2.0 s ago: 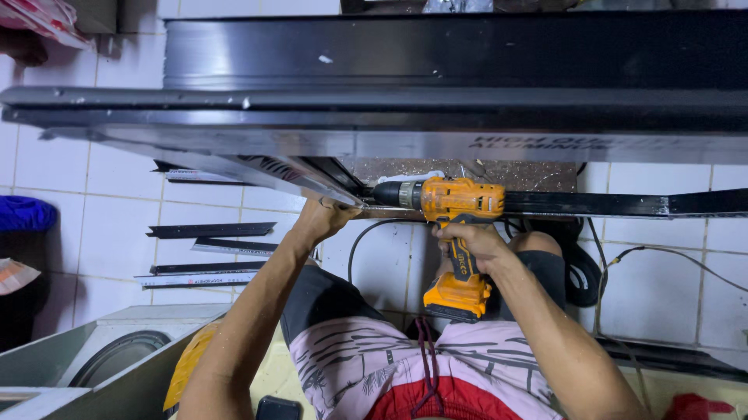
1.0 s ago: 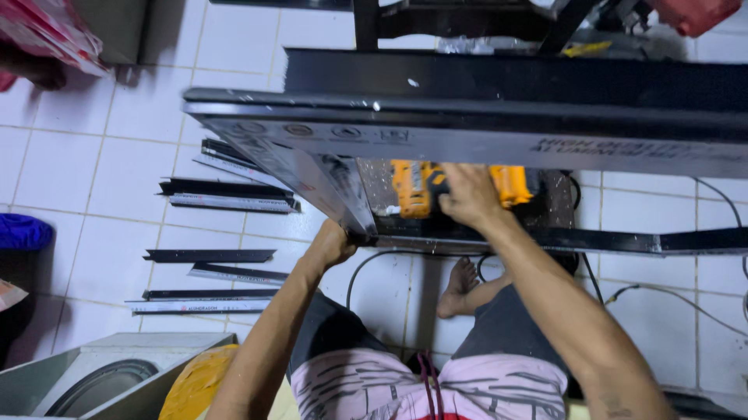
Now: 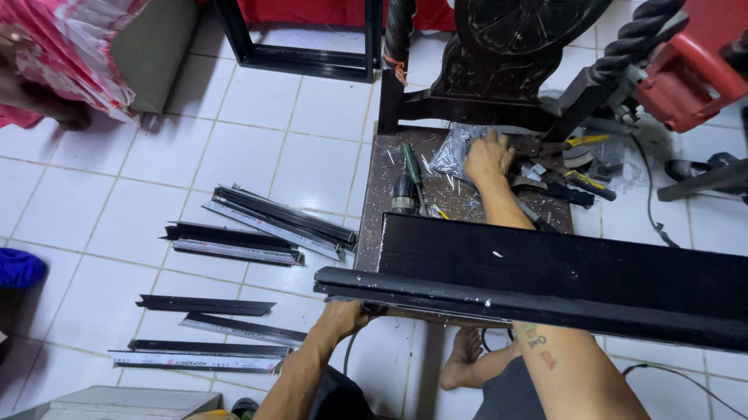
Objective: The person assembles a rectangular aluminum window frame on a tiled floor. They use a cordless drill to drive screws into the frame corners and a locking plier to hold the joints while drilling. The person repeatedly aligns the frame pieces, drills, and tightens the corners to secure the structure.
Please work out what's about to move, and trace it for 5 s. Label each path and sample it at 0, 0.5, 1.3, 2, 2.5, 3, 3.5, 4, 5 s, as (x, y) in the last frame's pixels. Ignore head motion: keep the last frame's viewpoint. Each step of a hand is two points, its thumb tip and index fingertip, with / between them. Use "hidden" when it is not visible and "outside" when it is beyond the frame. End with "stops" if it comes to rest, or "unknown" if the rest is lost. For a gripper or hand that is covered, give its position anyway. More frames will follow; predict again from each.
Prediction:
black aluminum window frame: (526, 292) (518, 304) (474, 261) (448, 258) (442, 254) (443, 261) (438, 235) (432, 229) (462, 249)
left hand: (375, 312)/(370, 296) (373, 303)/(376, 280) (364, 308)/(370, 299) (363, 309)/(362, 299) (368, 307)/(370, 299) stops
right hand: (470, 162)/(472, 150) (469, 159)/(473, 150) (423, 277)/(429, 270) (389, 293)/(394, 285) (389, 295)/(392, 288) (386, 292)/(391, 290) (389, 321)/(402, 279) (391, 314)/(407, 278) (368, 316)/(380, 286)

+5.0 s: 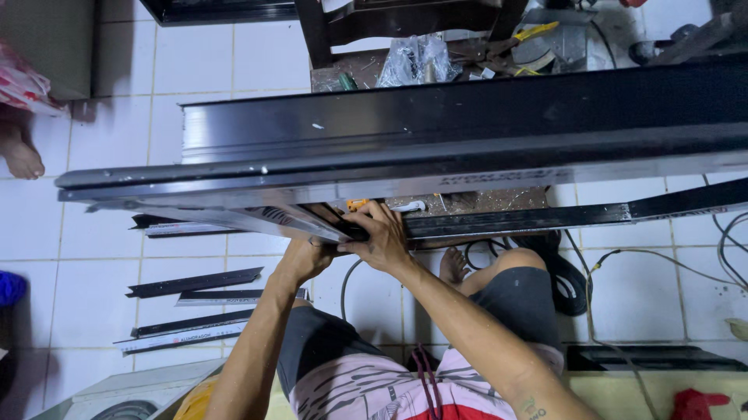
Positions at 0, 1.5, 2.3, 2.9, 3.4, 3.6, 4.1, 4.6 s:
black aluminum window frame: (421, 163) (440, 141) (438, 100) (431, 133) (428, 150) (418, 148) (426, 143) (446, 123)
hand rivet pliers with dark handles: hidden hidden (401, 293) (406, 279) (412, 272) (406, 277) (401, 286) (392, 285)
right hand: (339, 250)/(345, 219) (562, 69)/(567, 57) (390, 266)/(394, 256) (396, 255)/(399, 233) (405, 247)/(402, 247) (401, 248)/(395, 243) (416, 268)/(372, 287) (383, 285)/(375, 284)

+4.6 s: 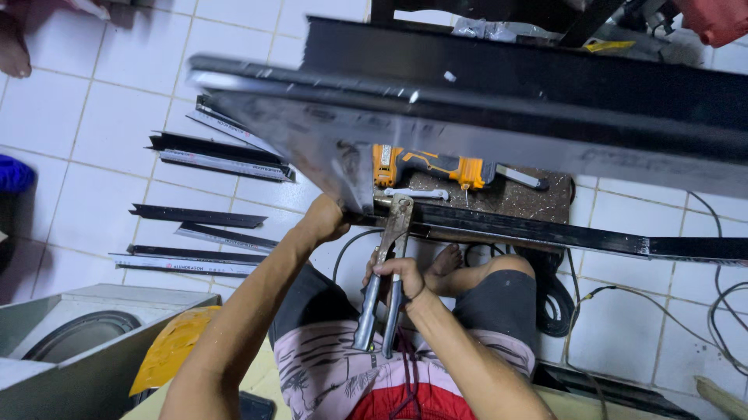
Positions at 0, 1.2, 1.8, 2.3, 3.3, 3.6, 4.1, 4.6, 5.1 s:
black aluminum window frame: (479, 128) (488, 140) (484, 117) (483, 117) (473, 79) (467, 100) (500, 110) (518, 102) (489, 92)
hand rivet pliers with dark handles: (387, 271) (389, 271) (396, 270) (386, 269) (380, 273) (380, 273) (436, 269) (615, 167) (510, 154)
right hand: (378, 268)/(371, 266) (392, 253)/(369, 261) (449, 292)/(363, 280) (389, 296)/(362, 286) (398, 278)/(354, 299) (367, 296)/(354, 296) (421, 314)/(411, 303) (656, 153)/(654, 130) (506, 164)/(526, 139)

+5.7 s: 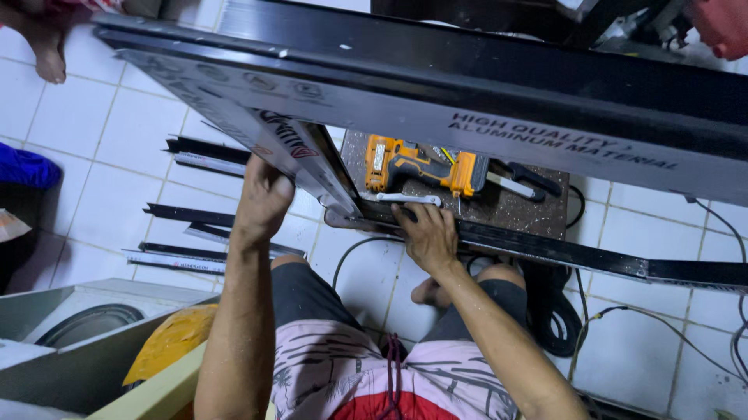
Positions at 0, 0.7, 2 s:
black aluminum window frame: (444, 111) (456, 108) (443, 152)
orange cordless drill: (421, 167) (418, 168) (443, 267)
left hand: (294, 186)/(301, 143) (284, 180)/(329, 148) (224, 182)/(253, 136)
right hand: (410, 234)/(392, 211) (412, 176)/(399, 136) (419, 267)/(410, 260)

